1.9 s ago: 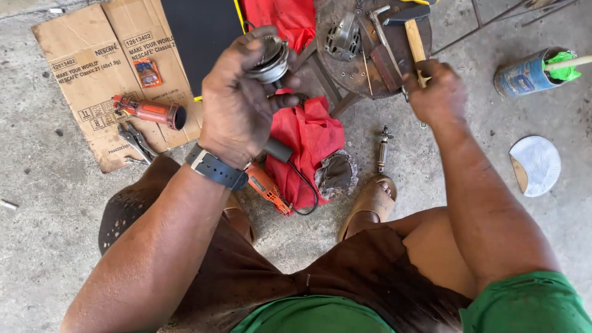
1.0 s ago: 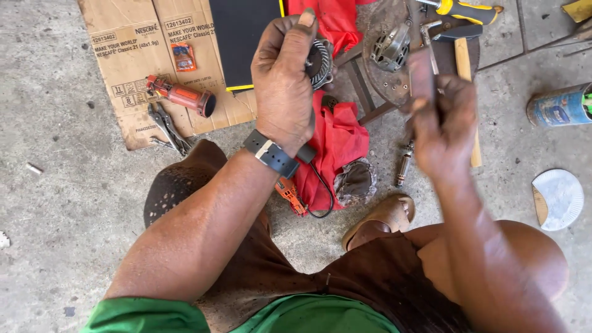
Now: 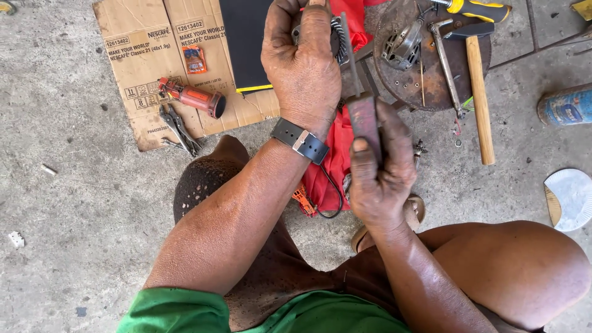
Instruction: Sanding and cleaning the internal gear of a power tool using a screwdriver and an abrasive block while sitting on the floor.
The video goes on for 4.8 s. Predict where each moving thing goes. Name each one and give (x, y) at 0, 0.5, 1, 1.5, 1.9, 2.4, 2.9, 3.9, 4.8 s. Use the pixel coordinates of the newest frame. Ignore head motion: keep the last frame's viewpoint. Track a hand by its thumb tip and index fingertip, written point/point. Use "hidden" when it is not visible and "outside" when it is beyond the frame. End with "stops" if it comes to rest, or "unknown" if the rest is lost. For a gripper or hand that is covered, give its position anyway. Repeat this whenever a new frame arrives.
metal bevel gear assembly: (333, 39) (331, 41) (333, 36) (340, 43) (339, 53) (351, 57) (347, 60) (327, 42) (336, 44)
metal file with brown block handle: (361, 104) (349, 103) (359, 106) (357, 124) (357, 115) (407, 109) (373, 137) (351, 122) (364, 128)
left hand: (316, 10)/outside (312, 15)/outside (314, 9)/outside (319, 13)/outside (316, 18)/(326, 8) (322, 32)/(338, 1) (333, 31)/outside (302, 23)/outside (308, 18)/outside
right hand: (358, 143)/(379, 108) (352, 130)/(375, 97) (363, 129)/(383, 94) (361, 152)/(382, 121) (361, 136)/(380, 104) (411, 145)/(404, 122) (371, 173)/(387, 146) (350, 142)/(372, 110) (361, 164)/(380, 132)

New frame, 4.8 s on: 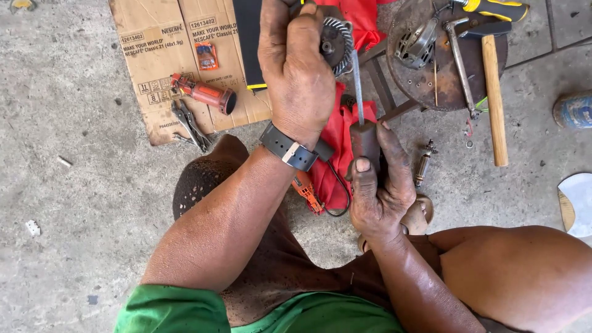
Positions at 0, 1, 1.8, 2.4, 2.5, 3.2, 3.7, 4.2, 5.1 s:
metal bevel gear assembly: (334, 46) (331, 51) (333, 51) (333, 63) (346, 78) (397, 99) (417, 117) (484, 100) (463, 112)
metal file with brown block handle: (364, 131) (360, 139) (354, 93) (454, 103) (456, 66) (438, 75) (476, 86) (509, 122) (487, 132)
left hand: (306, 20)/outside (303, 24)/outside (305, 18)/(317, 15) (304, 32)/(328, 17) (316, 39)/(349, 15) (398, 63)/outside (424, 155)/(414, 81) (358, 228)/(355, 222) (418, 140)/(412, 127)
right hand: (361, 167)/(381, 135) (361, 173)/(379, 144) (358, 127)/(377, 95) (444, 141)/(458, 95) (461, 107)/(447, 71) (411, 110)/(415, 85) (440, 120)/(450, 95) (519, 99)/(499, 95) (493, 98)/(487, 108)

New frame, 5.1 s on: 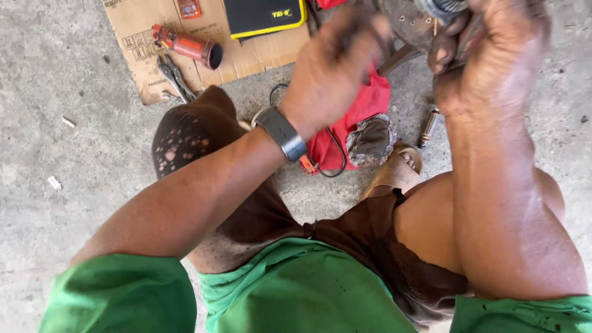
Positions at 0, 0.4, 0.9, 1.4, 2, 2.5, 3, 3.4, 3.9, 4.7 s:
metal bevel gear assembly: (444, 7) outside outside outside outside outside outside outside outside outside
metal file with brown block handle: (474, 32) outside outside (339, 12) (322, 28) (323, 29) (315, 28) outside (312, 33) (311, 10)
left hand: (384, 47)/(383, 35) outside outside outside outside outside outside outside outside outside
right hand: outside outside outside (343, 51)/outside (332, 66)/(338, 8) (334, 68)/(341, 11) (325, 65)/(333, 9) (301, 26)/outside (316, 61)/(320, 12) (322, 31)/outside

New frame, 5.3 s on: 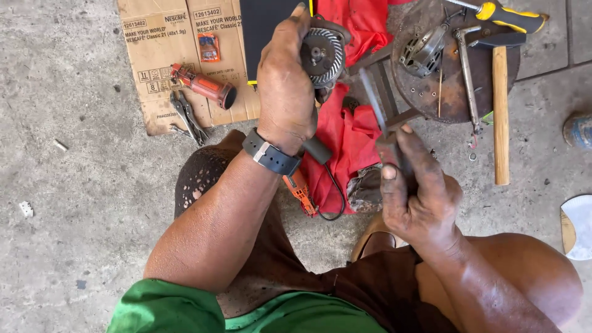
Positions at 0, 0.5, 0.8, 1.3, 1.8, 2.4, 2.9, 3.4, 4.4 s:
metal bevel gear assembly: (320, 56) (343, 61) (305, 47) (338, 74) (342, 60) (331, 63) (331, 65) (332, 67) (361, 115)
metal file with brown block handle: (388, 142) (372, 105) (390, 134) (377, 126) (375, 105) (387, 136) (382, 131) (381, 125) (405, 163)
left hand: (285, 17)/(323, 28) (303, 30)/(334, 31) (275, 16)/(312, 27) (310, 39)/(338, 43) (308, 35)/(336, 48) (305, 31)/(331, 43) (303, 33)/(328, 46) (303, 39)/(333, 49) (323, 92)/(342, 107)
right hand: (388, 164)/(410, 133) (370, 130)/(390, 98) (383, 155)/(403, 125) (377, 148)/(395, 117) (371, 126)/(390, 94) (390, 163)/(409, 130) (385, 162)/(402, 128) (385, 156)/(402, 122) (405, 183)/(421, 158)

